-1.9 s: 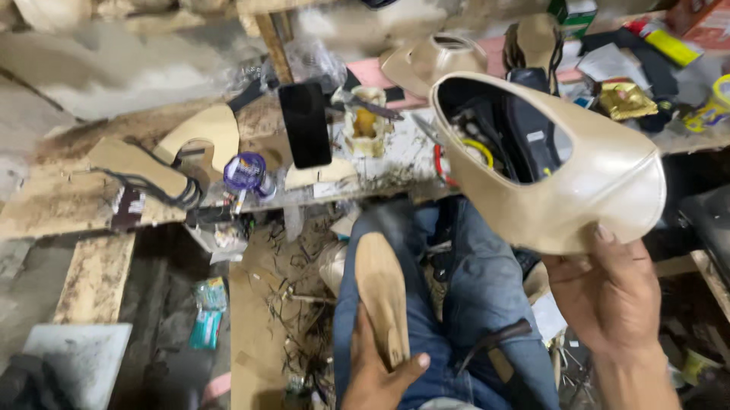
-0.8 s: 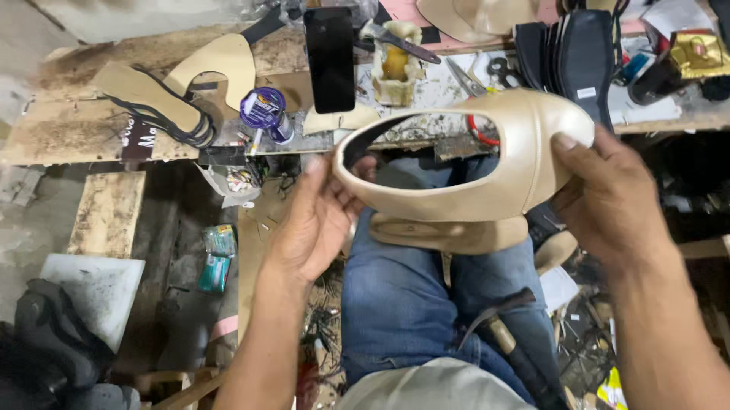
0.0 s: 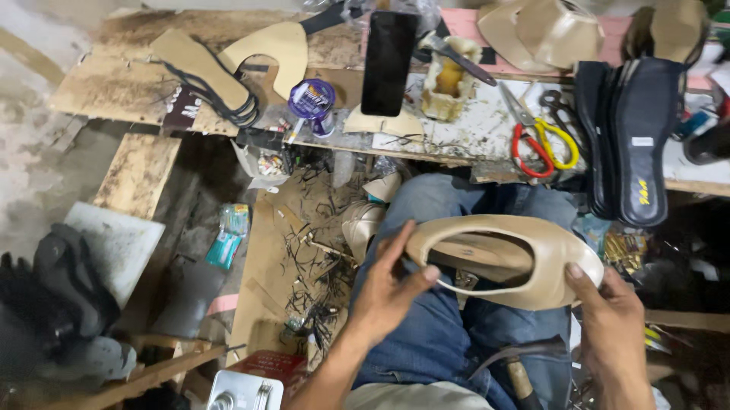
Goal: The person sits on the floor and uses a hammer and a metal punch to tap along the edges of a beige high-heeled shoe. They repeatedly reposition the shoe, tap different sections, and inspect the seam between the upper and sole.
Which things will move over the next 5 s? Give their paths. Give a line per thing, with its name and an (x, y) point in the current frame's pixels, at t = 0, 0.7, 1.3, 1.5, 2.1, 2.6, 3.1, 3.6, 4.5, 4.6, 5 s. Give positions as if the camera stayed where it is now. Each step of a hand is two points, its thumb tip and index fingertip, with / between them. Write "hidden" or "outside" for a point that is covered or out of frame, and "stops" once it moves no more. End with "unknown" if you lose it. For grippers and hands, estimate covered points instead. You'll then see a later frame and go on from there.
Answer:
beige shoe upper: (525, 264) (535, 238) (565, 239) (555, 234) (547, 228) (545, 230) (542, 215) (464, 172) (461, 121) (460, 126) (450, 139)
wooden shoe last: (479, 253) (502, 227) (549, 224) (542, 218) (531, 212) (524, 213) (522, 201) (480, 144) (451, 87) (450, 95) (444, 113)
dark metal pincers: (559, 108) (559, 108) (559, 108) (559, 108) (559, 108) (559, 108) (559, 108) (559, 108) (563, 78) (560, 77) (574, 23)
left hand: (438, 273)/(414, 225) (459, 241)/(433, 201) (483, 229)/(463, 202) (482, 220)/(460, 194) (474, 219)/(453, 189) (463, 214)/(446, 194) (441, 206)/(432, 181) (518, 218)/(466, 165) (436, 91)/(434, 82) (438, 96)/(434, 86) (419, 104)/(416, 96)
right hand: (572, 270)/(567, 262) (595, 260)/(581, 250) (624, 256)/(620, 249) (622, 252)/(614, 244) (614, 247)/(606, 239) (610, 246)/(601, 241) (627, 232)/(623, 225) (512, 221)/(530, 154) (569, 89)/(570, 95) (566, 80)/(569, 85) (582, 20)/(594, 12)

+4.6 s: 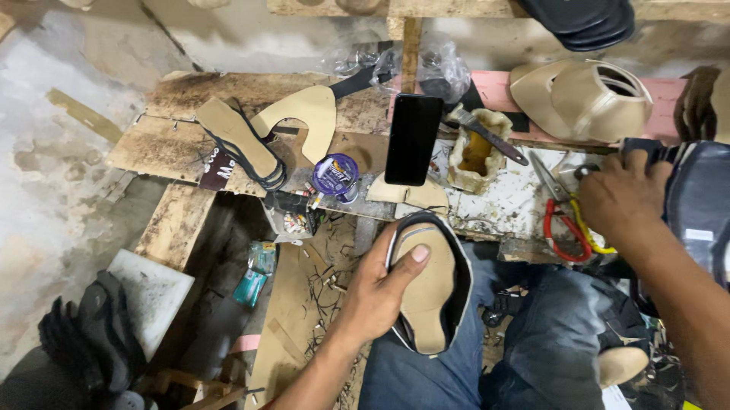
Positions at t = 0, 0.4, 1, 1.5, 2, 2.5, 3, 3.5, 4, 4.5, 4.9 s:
beige shoe upper: (451, 282) (439, 295) outside outside outside outside outside outside outside outside outside
wooden shoe last: (425, 287) (415, 295) (447, 368) outside outside outside outside outside outside outside outside
dark metal pincers: (585, 172) (596, 129) outside outside (489, 402) (493, 398) (535, 409) (571, 367) (583, 378) outside outside
left hand: (423, 251)/(424, 225) (402, 258)/(403, 235) outside/(510, 377) outside outside outside/(492, 398) outside/(485, 384) outside outside outside outside/(465, 397)
right hand: (589, 190)/(593, 193) (602, 145)/(616, 139) outside outside outside outside outside outside/(526, 382) outside/(557, 371) outside outside

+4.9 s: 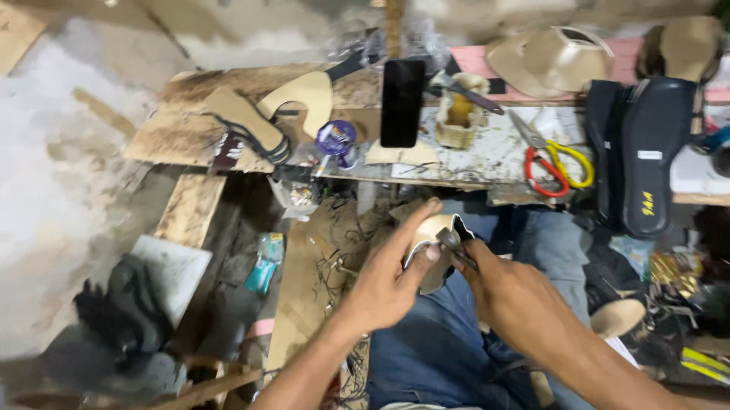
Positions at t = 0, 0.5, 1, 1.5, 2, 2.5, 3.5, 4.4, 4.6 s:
beige shoe upper: (429, 237) (413, 253) (490, 241) (570, 291) (552, 296) (555, 298) (473, 239) (476, 207) (444, 205)
wooden shoe last: (433, 268) (424, 271) (474, 246) (558, 290) (542, 302) (541, 299) (464, 240) (471, 236) (445, 235)
dark metal pincers: (455, 246) (453, 261) outside outside outside outside hidden hidden hidden
hammer with black grip: (538, 385) (534, 387) (530, 388) (673, 380) (590, 291) (606, 332) (444, 375) stops
left hand: (436, 251)/(430, 203) (407, 246)/(412, 228) (464, 189)/(460, 178) (579, 242)/(582, 226) (568, 266)/(569, 232) (559, 270)/(557, 239) (404, 196)/(423, 185) (463, 258)/(444, 183) (456, 239)/(438, 175)
right hand: (470, 273)/(471, 260) (444, 281)/(440, 271) (521, 391)/(538, 370) outside/(671, 379) (598, 321)/(601, 292) (599, 323)/(605, 300) (523, 295)/(537, 247) (493, 227)/(507, 172) (458, 233)/(460, 179)

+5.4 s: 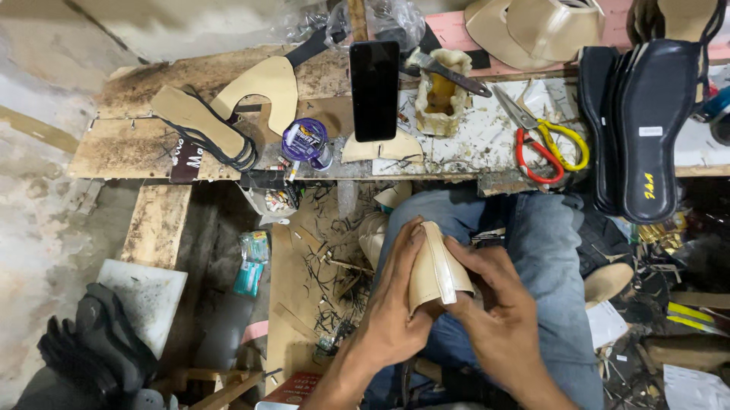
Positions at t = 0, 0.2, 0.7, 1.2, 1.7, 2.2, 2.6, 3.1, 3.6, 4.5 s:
beige shoe upper: (436, 271) (446, 296) (411, 260) (496, 339) (497, 341) (481, 290) (428, 288) (434, 263) (434, 293) (442, 278)
wooden shoe last: (425, 304) (424, 308) (423, 317) (496, 395) (497, 399) (481, 284) (433, 267) (429, 252) (432, 279) (443, 264)
hammer with black grip: (428, 370) (428, 370) (428, 370) (428, 370) (428, 370) (428, 370) (428, 370) (443, 376) (438, 378) (465, 393)
left hand: (428, 303)/(418, 231) (451, 328)/(434, 241) (389, 299)/(400, 269) (464, 325)/(474, 323) (449, 318)/(474, 321) (497, 344)/(533, 334) (475, 323)/(491, 305) (423, 245)/(414, 223) (422, 271)/(412, 243) (428, 280)/(409, 249)
right hand: (447, 293)/(452, 237) (478, 336)/(438, 266) outside/(489, 378) (555, 340)/(509, 314) (553, 322)/(522, 310) (542, 267)/(527, 264) (502, 290)/(473, 268) (468, 393)/(472, 369) outside (457, 375)/(447, 355)

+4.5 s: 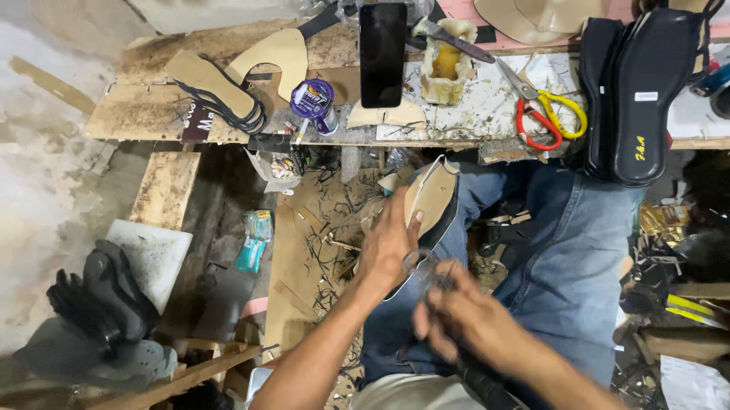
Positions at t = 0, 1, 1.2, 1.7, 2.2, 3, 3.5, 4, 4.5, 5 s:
beige shoe upper: (430, 216) (414, 217) (420, 222) (426, 229) (426, 229) (465, 213) (454, 210) (462, 222) (466, 219) (494, 284)
wooden shoe last: (431, 203) (414, 221) (433, 209) (440, 218) (414, 230) (441, 197) (435, 189) (440, 202) (437, 196) (491, 243)
dark metal pincers: (428, 276) (427, 213) (440, 221) (456, 232) (436, 225) (443, 246) (430, 248) (465, 268) (460, 320) (442, 327)
left hand: (415, 217)/(400, 189) (419, 181)/(419, 175) (425, 192)/(420, 185) (431, 222)/(425, 191) (393, 265)/(375, 222) (424, 269)/(417, 226) (419, 237)/(409, 213) (437, 258)/(417, 215) (419, 273)/(412, 225) (427, 292)/(443, 245)
right hand: (437, 294)/(429, 281) (447, 214)/(451, 204) (471, 216)/(469, 208) (462, 231)/(468, 228) (447, 256)/(461, 253) (470, 284)/(472, 273) (452, 268)/(453, 254) (465, 278)/(475, 268) (478, 342)/(487, 298) (535, 312)/(522, 263)

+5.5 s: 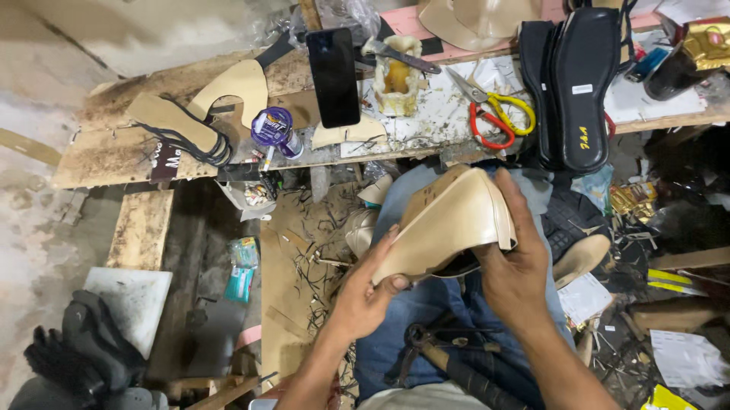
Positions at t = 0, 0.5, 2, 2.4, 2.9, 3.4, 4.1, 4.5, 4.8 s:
beige shoe upper: (454, 228) (426, 228) (427, 203) (492, 233) (722, 282) outside outside outside outside
wooden shoe last: (431, 196) (425, 265) (435, 241) (530, 231) (693, 273) outside outside outside outside
left hand: (405, 278)/(392, 230) (410, 260)/(407, 193) (389, 192)/(422, 189) (450, 189)/(465, 173) (526, 226)/(528, 217) (392, 204)/(397, 199) (383, 204)/(389, 198) (323, 211)/(328, 208) (325, 208)/(328, 206)
right hand: (472, 234)/(503, 183) (439, 249)/(445, 195) (432, 306)/(451, 253) (543, 274)/(539, 247) outside/(714, 325) outside outside outside outside

